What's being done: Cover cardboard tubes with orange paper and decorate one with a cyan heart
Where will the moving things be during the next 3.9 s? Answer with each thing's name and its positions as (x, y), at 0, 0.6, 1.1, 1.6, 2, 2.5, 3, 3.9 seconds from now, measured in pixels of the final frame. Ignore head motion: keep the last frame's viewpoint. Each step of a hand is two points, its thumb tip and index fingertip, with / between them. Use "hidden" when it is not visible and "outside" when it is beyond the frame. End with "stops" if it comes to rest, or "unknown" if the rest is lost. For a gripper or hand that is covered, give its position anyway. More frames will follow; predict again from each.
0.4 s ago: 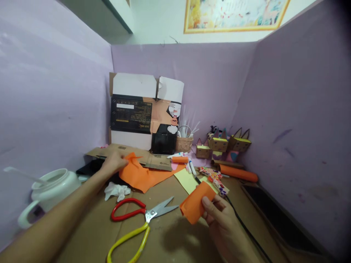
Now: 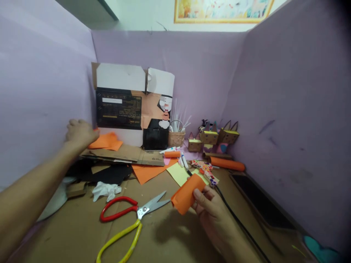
cardboard tube wrapped in orange paper: (188, 194) (170, 198) (173, 200) (173, 206) (172, 197) (173, 199) (180, 200) (177, 209)
left hand: (107, 124)/(100, 123) (171, 204)/(167, 191) (172, 207)/(168, 181) (172, 213)/(175, 186) (172, 208)/(174, 191) (168, 208)/(175, 192) (166, 203)/(170, 191) (167, 214)/(167, 220)
right hand: (194, 189)/(190, 183) (185, 218)/(183, 187) (181, 205)/(182, 196) (172, 213)/(178, 194) (182, 200)/(189, 185) (179, 205)/(176, 196) (183, 196)/(178, 192) (175, 213)/(172, 200)

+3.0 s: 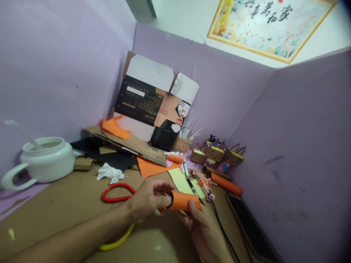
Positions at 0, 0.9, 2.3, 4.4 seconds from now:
scissors with red and yellow handles: (129, 193) (129, 193) (129, 193) (165, 190)
cardboard tube wrapped in orange paper: (184, 202) (179, 209) (174, 200) (212, 191)
left hand: (173, 201)/(175, 191) (168, 211)/(167, 217) (164, 201)/(163, 205) (152, 203)/(166, 185)
right hand: (189, 199)/(182, 194) (179, 213)/(175, 200) (185, 205)/(182, 210) (207, 195)/(208, 184)

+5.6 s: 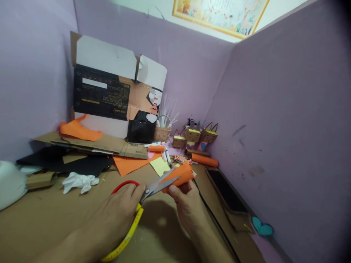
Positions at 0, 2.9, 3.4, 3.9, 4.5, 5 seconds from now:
scissors with red and yellow handles: (145, 194) (128, 175) hidden hidden (116, 190) (116, 190)
cardboard tube wrapped in orange paper: (178, 178) (171, 185) (173, 185) (151, 202) (148, 204) (148, 200)
thin orange paper strip: hidden (143, 155) hidden hidden (141, 183) (141, 183)
left hand: (129, 204)/(145, 195) (130, 180)/(132, 179) unknown
right hand: (169, 186)/(173, 176) (175, 178)/(165, 182) (174, 182)/(167, 184) (149, 214)/(151, 199) (145, 211)/(144, 195) (149, 203)/(148, 192)

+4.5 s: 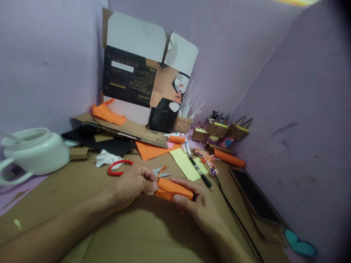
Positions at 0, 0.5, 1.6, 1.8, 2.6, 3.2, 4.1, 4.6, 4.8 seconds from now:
cardboard tube wrapped in orange paper: (173, 191) (173, 187) (166, 194) (168, 196) (170, 198) (171, 198) (172, 200) (173, 201) (175, 207)
left hand: (158, 188)/(154, 191) (173, 190)/(170, 175) (170, 196)/(171, 188) (170, 195)/(171, 188) (172, 197)/(176, 188) (170, 198)/(175, 192) (175, 200)/(179, 188) (172, 199)/(177, 184) (169, 199)/(170, 183)
right hand: (172, 197)/(168, 182) (176, 190)/(172, 179) (175, 198)/(169, 195) (176, 196)/(171, 197) (177, 193)/(173, 194) (178, 190)/(175, 196) (176, 197)/(170, 198) (169, 193)/(170, 189) (167, 200)/(166, 189)

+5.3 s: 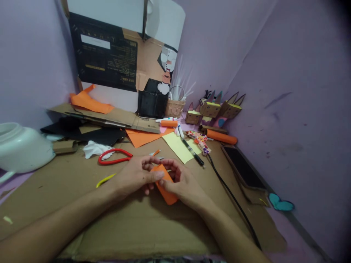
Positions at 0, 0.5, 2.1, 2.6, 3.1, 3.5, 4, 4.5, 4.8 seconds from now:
scissors with red and yellow handles: (132, 158) (132, 158) (134, 163) (140, 161) (146, 160) (153, 158) (151, 154) (131, 135) (125, 135)
cardboard tube wrapped in orange paper: (165, 184) (159, 177) (179, 168) (184, 166) (189, 162) (186, 166) (192, 164) (151, 196) (129, 207)
thin orange paper strip: (156, 153) (156, 153) (156, 153) (162, 152) (167, 150) (173, 149) (176, 148) (122, 195) hidden
left hand: (166, 172)/(162, 164) (166, 169)/(158, 160) (110, 177)/(128, 162) unknown
right hand: (158, 182)/(159, 163) (159, 177)/(152, 168) (170, 173)/(169, 161) (177, 169)/(173, 156) (179, 160)/(180, 155) (169, 163)/(173, 162) (176, 160)/(180, 161) (136, 217)/(141, 195) (117, 243)/(112, 224)

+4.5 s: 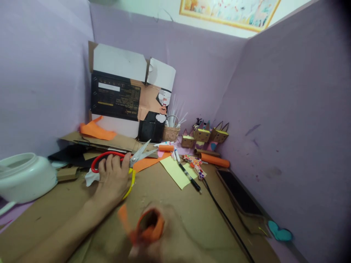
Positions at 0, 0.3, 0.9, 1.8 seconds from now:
scissors with red and yellow handles: (132, 161) (126, 161) (145, 188) (150, 195)
cardboard tube wrapped in orange paper: (150, 225) (130, 236) (178, 192) (177, 188)
left hand: (127, 170)/(128, 154) (119, 173)/(124, 156) (137, 192)/(149, 181) (139, 198)/(150, 190)
right hand: (135, 249)/(140, 224) outside/(113, 257) (161, 199)/(170, 194) (165, 200)/(167, 192)

